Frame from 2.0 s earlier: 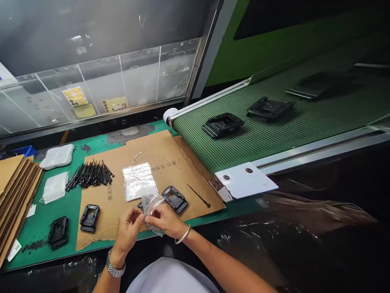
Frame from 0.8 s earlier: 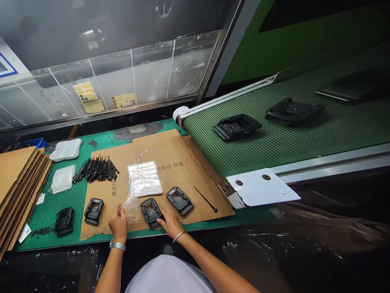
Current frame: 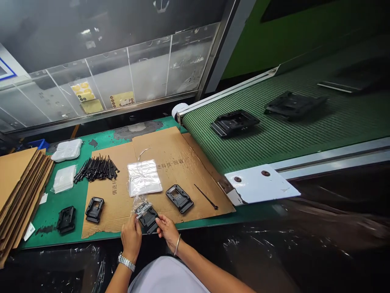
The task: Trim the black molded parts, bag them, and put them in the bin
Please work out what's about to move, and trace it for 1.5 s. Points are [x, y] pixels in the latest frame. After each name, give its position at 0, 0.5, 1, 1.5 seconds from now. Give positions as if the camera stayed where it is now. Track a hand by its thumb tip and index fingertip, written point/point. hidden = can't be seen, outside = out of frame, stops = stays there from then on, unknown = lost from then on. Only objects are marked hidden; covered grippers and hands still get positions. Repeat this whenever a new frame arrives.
black molded plastic part: [148, 218] [144, 212] [141, 224] [136, 241]
clear plastic bag: [140, 208] [141, 206] [147, 213] [144, 249]
left hand: [137, 219]/[139, 213] [140, 209]/[141, 206] [172, 232]/[177, 234] [130, 232]/[132, 229]
right hand: [154, 216]/[156, 219] [148, 219]/[148, 216] unknown

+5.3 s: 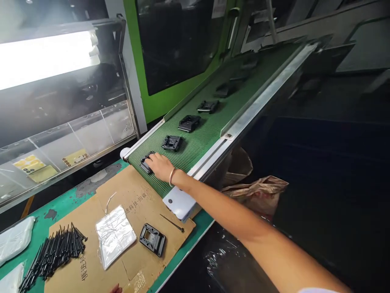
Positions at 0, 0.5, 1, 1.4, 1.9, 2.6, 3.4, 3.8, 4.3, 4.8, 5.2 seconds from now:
black molded plastic part: [148, 164] [130, 242] [124, 270] [124, 265] [124, 280] outside outside outside outside outside outside
thin black trimming stick: [172, 222] [164, 232] [154, 246] [142, 262] [140, 277] outside outside [135, 266] [141, 290] outside [143, 283]
right hand: [153, 168]/[149, 168] [138, 235]/[140, 237] unknown

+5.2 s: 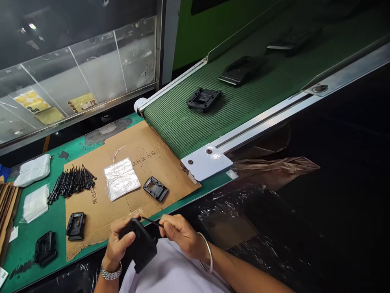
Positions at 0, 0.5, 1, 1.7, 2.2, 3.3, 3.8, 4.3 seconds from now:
black molded plastic part: [140, 243] [136, 212] [138, 225] [136, 234] [124, 236] [133, 202] stops
thin black trimming stick: [152, 222] [143, 220] [134, 218] [143, 214] [169, 184] [178, 183] stops
left hand: [134, 234]/[136, 223] [129, 203]/[132, 198] [135, 212]/[135, 210] [133, 219]/[132, 205] [132, 225]/[136, 214] [112, 212]/[113, 209] [113, 202]/[112, 199] [112, 196]/[111, 194]
right hand: [163, 237]/[163, 245] [145, 224]/[146, 221] [146, 219]/[150, 223] [149, 214]/[155, 226] [171, 189]/[172, 194] [136, 214]/[136, 215] [116, 194]/[117, 190] [118, 190]/[118, 189]

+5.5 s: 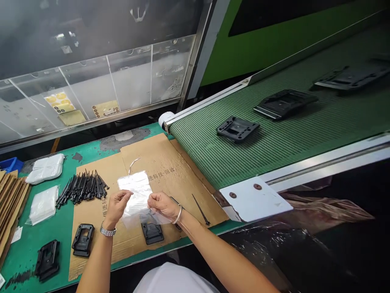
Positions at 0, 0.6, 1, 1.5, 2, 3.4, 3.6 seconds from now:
black molded plastic part: [152, 230] [152, 230] [152, 230] [150, 231] [142, 263] [152, 240] [153, 242]
clear plastic bag: [139, 208] [187, 265] [168, 247] [123, 237] [134, 226] [159, 253] [160, 257]
left hand: [130, 194]/[133, 197] [174, 249]/[170, 256] [156, 252]/[149, 248] [112, 238]/[115, 230] [126, 226]/[128, 223] [146, 251]/[144, 229] [150, 232]/[152, 229]
right hand: [146, 202]/[152, 207] [166, 263]/[180, 258] [174, 227]/[179, 230] [154, 232]/[156, 228] [153, 257]/[155, 256] [162, 244]/[163, 244] [171, 264]/[164, 261]

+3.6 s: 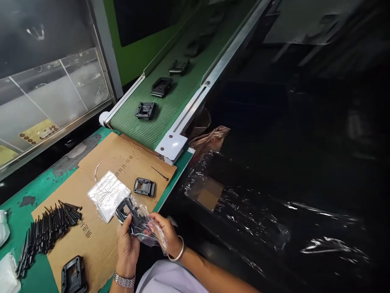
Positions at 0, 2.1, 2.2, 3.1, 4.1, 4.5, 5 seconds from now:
black molded plastic part: [134, 218] [246, 209] hidden hidden hidden hidden hidden
clear plastic bag: [143, 225] [244, 212] hidden hidden hidden hidden hidden
clear plastic bag: hidden hidden hidden [113, 200] [101, 208] [113, 227] [132, 227]
right hand: [150, 221]/[147, 225] [240, 199]/[240, 200] [226, 189]/[223, 192] [109, 213]/[111, 210] [93, 207]/[99, 202] [94, 234]/[105, 229] [129, 215]/[135, 217]

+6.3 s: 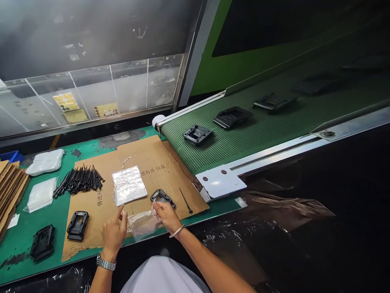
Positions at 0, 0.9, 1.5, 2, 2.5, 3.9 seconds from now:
clear plastic bag: [143, 223] [158, 231] [147, 221] [136, 216] [141, 227] [149, 218]
black molded plastic part: [163, 199] [163, 199] [163, 199] [162, 203] [150, 222] [138, 209]
left hand: [126, 214]/[126, 209] [154, 217]/[155, 223] [142, 214]/[139, 216] [124, 213]/[123, 204] [137, 214]/[140, 215] [165, 232]/[171, 236]
right hand: [151, 205]/[156, 216] [152, 220]/[159, 222] [149, 208]/[150, 210] [165, 201]/[165, 200] [156, 215]/[154, 221] [146, 210]/[144, 204]

